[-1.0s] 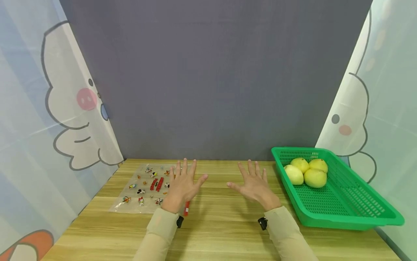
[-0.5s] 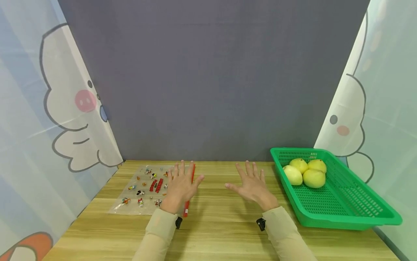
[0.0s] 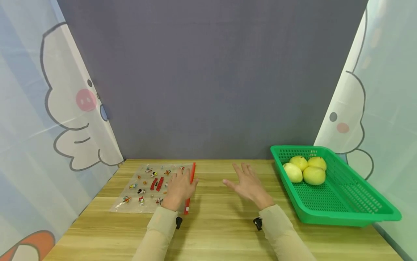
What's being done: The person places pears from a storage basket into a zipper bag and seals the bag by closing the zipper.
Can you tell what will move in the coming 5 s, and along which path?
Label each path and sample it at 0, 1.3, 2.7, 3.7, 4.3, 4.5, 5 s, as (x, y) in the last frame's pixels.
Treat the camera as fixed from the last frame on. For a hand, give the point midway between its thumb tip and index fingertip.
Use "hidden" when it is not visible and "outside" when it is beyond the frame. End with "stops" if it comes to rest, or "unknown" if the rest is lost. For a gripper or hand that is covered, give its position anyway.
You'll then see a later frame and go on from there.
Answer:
clear zipper bag with red zip and cartoon prints: (154, 188) (155, 187) (173, 188) (183, 185) (200, 184) stops
left hand: (192, 176) (188, 190) (199, 186) (207, 183) (198, 170) (193, 168) (188, 163)
right hand: (229, 174) (220, 180) (218, 185) (219, 188) (226, 181) (229, 180) (233, 178)

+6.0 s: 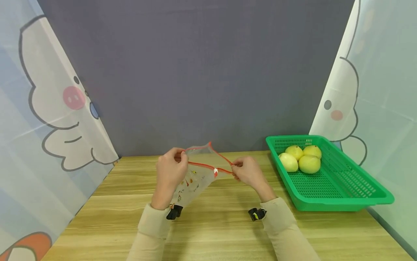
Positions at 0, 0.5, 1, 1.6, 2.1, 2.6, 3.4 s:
left hand: (183, 154) (187, 156) (188, 156) (191, 157) (193, 157) stops
right hand: (232, 170) (227, 172) (228, 173) (232, 166) (243, 156) (254, 145) (266, 137)

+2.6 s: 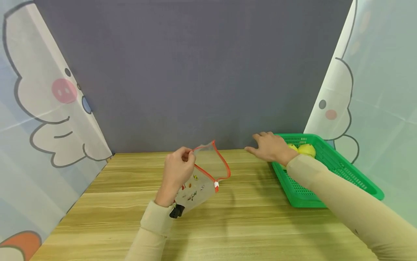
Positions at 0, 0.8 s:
right hand: (251, 143) (263, 135)

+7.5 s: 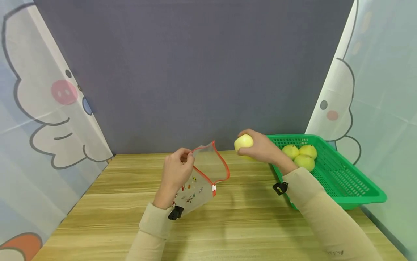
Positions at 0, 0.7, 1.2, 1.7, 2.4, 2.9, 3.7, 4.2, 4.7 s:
pale yellow pear: hidden (234, 155) (228, 165) (222, 167) (181, 191) stops

